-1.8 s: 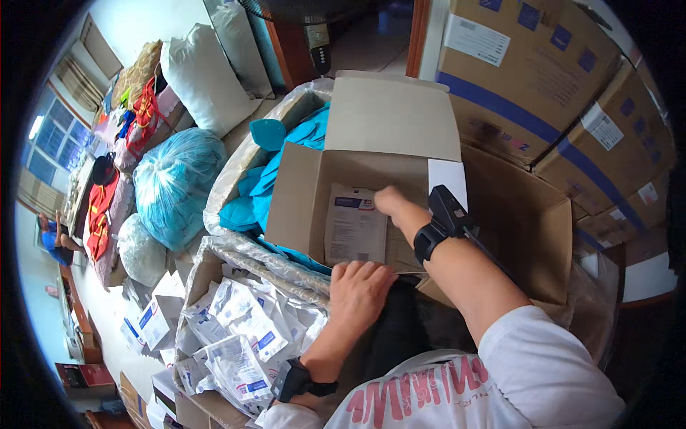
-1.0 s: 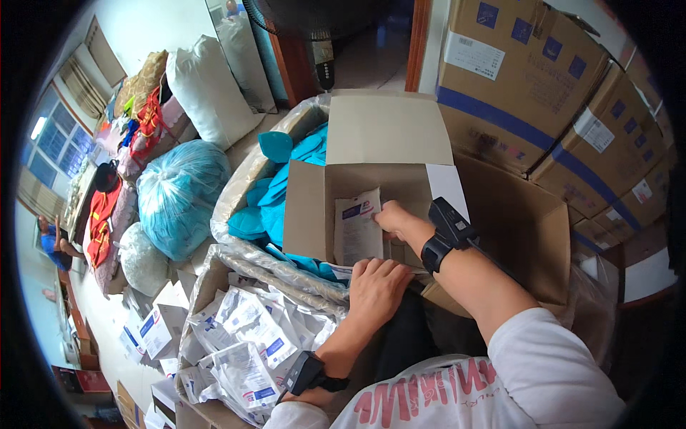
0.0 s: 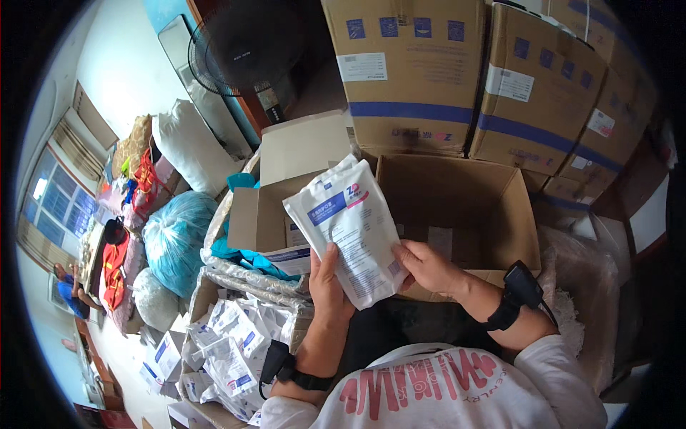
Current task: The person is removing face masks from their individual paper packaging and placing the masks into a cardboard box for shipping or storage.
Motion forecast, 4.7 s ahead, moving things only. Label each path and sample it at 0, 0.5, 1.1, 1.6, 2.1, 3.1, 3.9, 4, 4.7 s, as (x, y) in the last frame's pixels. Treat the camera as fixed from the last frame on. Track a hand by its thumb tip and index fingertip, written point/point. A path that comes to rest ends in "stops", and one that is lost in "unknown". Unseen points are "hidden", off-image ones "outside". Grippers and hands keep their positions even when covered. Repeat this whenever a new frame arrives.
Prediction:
stack of white paper mask packets: (347, 232) (406, 302) (400, 326) (405, 291) (392, 299) (368, 327) (367, 322) (368, 321) (361, 318)
bunch of teal face masks: hidden hidden (406, 292) (383, 271) (387, 276) (372, 328) (367, 319) (369, 318) (376, 309)
left hand: (331, 247)/(328, 230) (418, 284)/(412, 278) (403, 271)/(397, 277) (349, 221)/(349, 230) (364, 236)/(360, 239) (357, 341)/(331, 322) (365, 322)/(369, 309) (366, 321)/(371, 308) (383, 319)/(384, 318)
right hand: (397, 244)/(388, 257) (430, 289)/(437, 283) (415, 315)/(424, 306) (441, 313)/(448, 294) (392, 284)/(401, 250) (387, 306)/(392, 302) (398, 324)/(384, 310) (398, 326)/(384, 313) (393, 299)/(390, 288)

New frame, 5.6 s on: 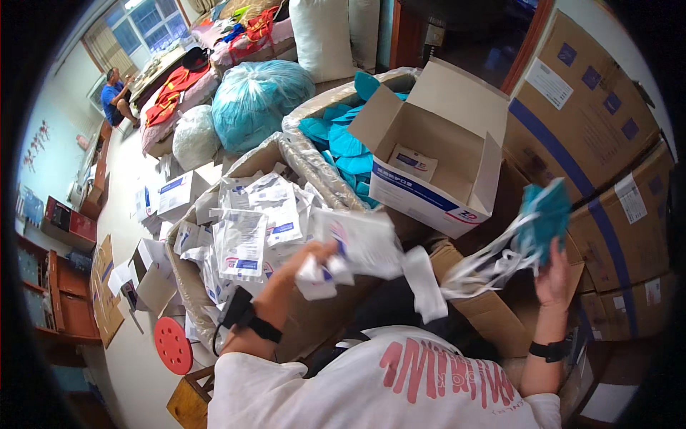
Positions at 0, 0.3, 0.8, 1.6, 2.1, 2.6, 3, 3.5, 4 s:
stack of white paper mask packets: (352, 249) (258, 205) hidden hidden hidden hidden hidden hidden hidden
bunch of teal face masks: (544, 218) (585, 234) (541, 249) (533, 276) (540, 295) (542, 264) (512, 193) (466, 233) (461, 312)
bunch of white elastic straps: (485, 268) (550, 236) (507, 288) hidden hidden (516, 310) (532, 253) (501, 274) (484, 279)
left hand: (333, 251)/(336, 257) (251, 208)/(265, 214) (340, 225)/(352, 229) (536, 248)/(533, 248) (568, 293)/(579, 273) (576, 224)/(556, 229) (540, 137)/(525, 154) (512, 220)/(502, 213) (494, 295)/(504, 284)
right hand: (557, 239)/(549, 232) (589, 261)/(582, 255) (560, 271)/(552, 260) (543, 302)/(557, 287) (545, 288)/(551, 274) (537, 297)/(535, 275) (539, 294)/(525, 298) (526, 299)/(517, 302) (484, 303)/(479, 288)

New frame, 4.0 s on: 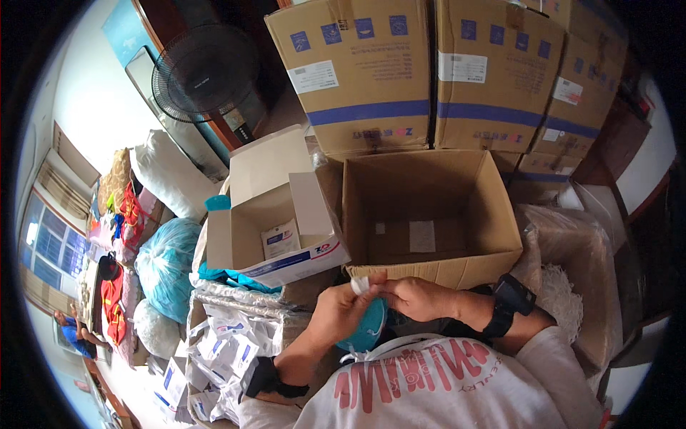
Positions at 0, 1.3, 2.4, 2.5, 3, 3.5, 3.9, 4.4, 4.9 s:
bunch of teal face masks: (364, 324) (268, 268) (290, 192) (290, 193) (244, 221) (252, 215) (258, 207) (234, 235) (344, 341)
bunch of white elastic straps: (360, 286) (281, 302) (340, 266) (341, 265) (322, 269) (298, 275) (313, 282) (301, 283) (351, 293)
left hand: (375, 292)/(380, 275) (250, 229)/(264, 231) (262, 133)/(281, 139) (260, 134)/(279, 140) (212, 173)/(227, 174) (213, 166)/(231, 169) (219, 155)/(238, 160) (211, 188)/(225, 194) (367, 307)/(370, 302)
right hand: (382, 299)/(370, 292) (458, 260)/(457, 269) (363, 278)/(356, 294) (362, 277)/(357, 294) (376, 272)/(371, 290) (341, 284)/(331, 289) (340, 302)/(331, 317) (347, 289)/(345, 307) (361, 301)/(363, 298)

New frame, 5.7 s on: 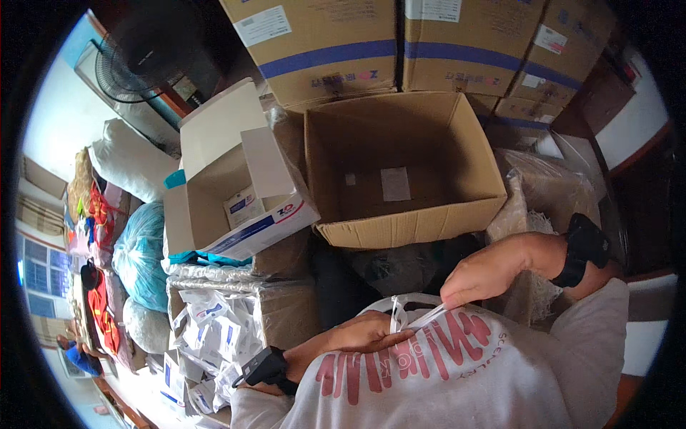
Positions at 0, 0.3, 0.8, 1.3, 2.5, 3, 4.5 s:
bunch of teal face masks: hidden hidden (315, 306) (320, 300) (264, 210) (211, 176) (188, 122)
bunch of white elastic straps: (413, 316) (402, 325) (318, 258) (345, 281) hidden (330, 171) (290, 255)
left hand: (410, 335)/(398, 340) (406, 344)/(398, 348) (339, 271)/(325, 270) (342, 266)/(327, 268) (257, 148)/(261, 171) (150, 141)/(181, 154) (138, 124)/(167, 129)
right hand: (451, 307)/(458, 308) (504, 278)/(507, 283) (433, 257)/(429, 261) (416, 250)/(415, 252) (272, 284)/(294, 271) (313, 162)/(315, 176) (300, 339)/(303, 324)

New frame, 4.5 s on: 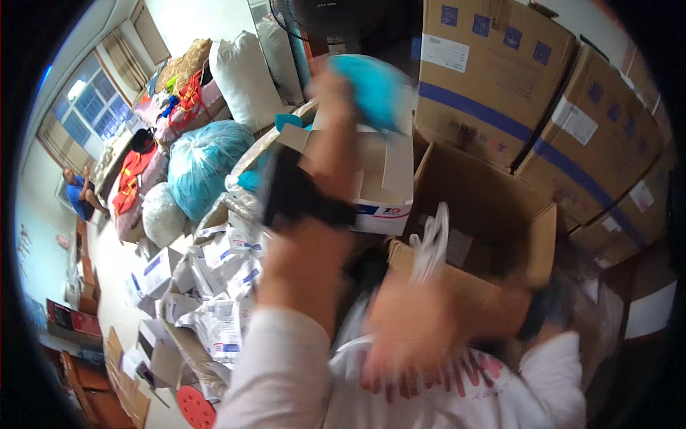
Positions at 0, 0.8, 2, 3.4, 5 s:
bunch of white elastic straps: (431, 245) (536, 325) hidden hidden hidden
single white paper mask packet: (346, 189) (346, 189) (345, 193) (411, 218) (360, 286)
left hand: (329, 59)/(348, 82) (254, 160)/(267, 168) (350, 179)/(351, 168) (376, 193)/(372, 177) (343, 244)/(345, 249)
right hand: (392, 310)/(398, 301) (565, 309)/(555, 312) (524, 297)/(524, 299) (452, 219)/(450, 216) (542, 194)/(535, 188)

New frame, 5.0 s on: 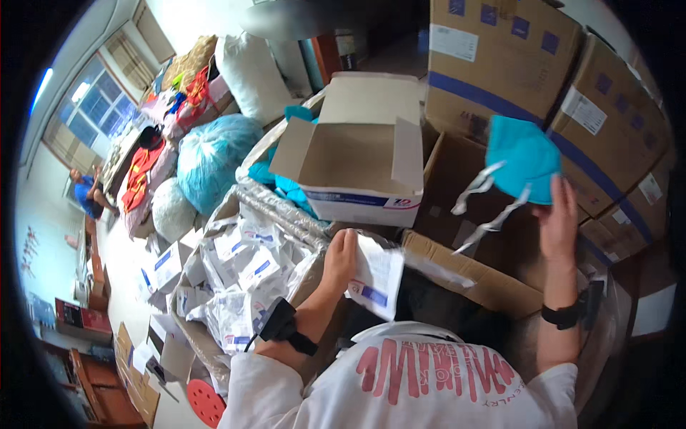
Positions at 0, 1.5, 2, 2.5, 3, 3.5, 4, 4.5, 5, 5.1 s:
single teal face mask: (523, 159) (460, 203) (369, 150) (456, 266) (404, 328) (412, 134) (400, 119) (426, 254) (425, 324) (419, 329)
left hand: (355, 232)/(357, 237) (460, 216)/(466, 213) (371, 162)/(397, 169) (452, 257)/(460, 244) (382, 313)/(402, 301) (424, 148)/(438, 162) (415, 132)/(426, 141) (433, 248)/(440, 248) (411, 318)/(428, 303) (410, 321)/(429, 307)
right hand: (556, 179)/(548, 173) (506, 211)/(493, 199) (469, 249)/(456, 258) (457, 273)/(452, 263) (474, 325)/(470, 329) (487, 218)/(471, 227) (452, 247)/(430, 267) (443, 265)/(437, 268) (452, 328)/(447, 329) (453, 327)/(451, 335)

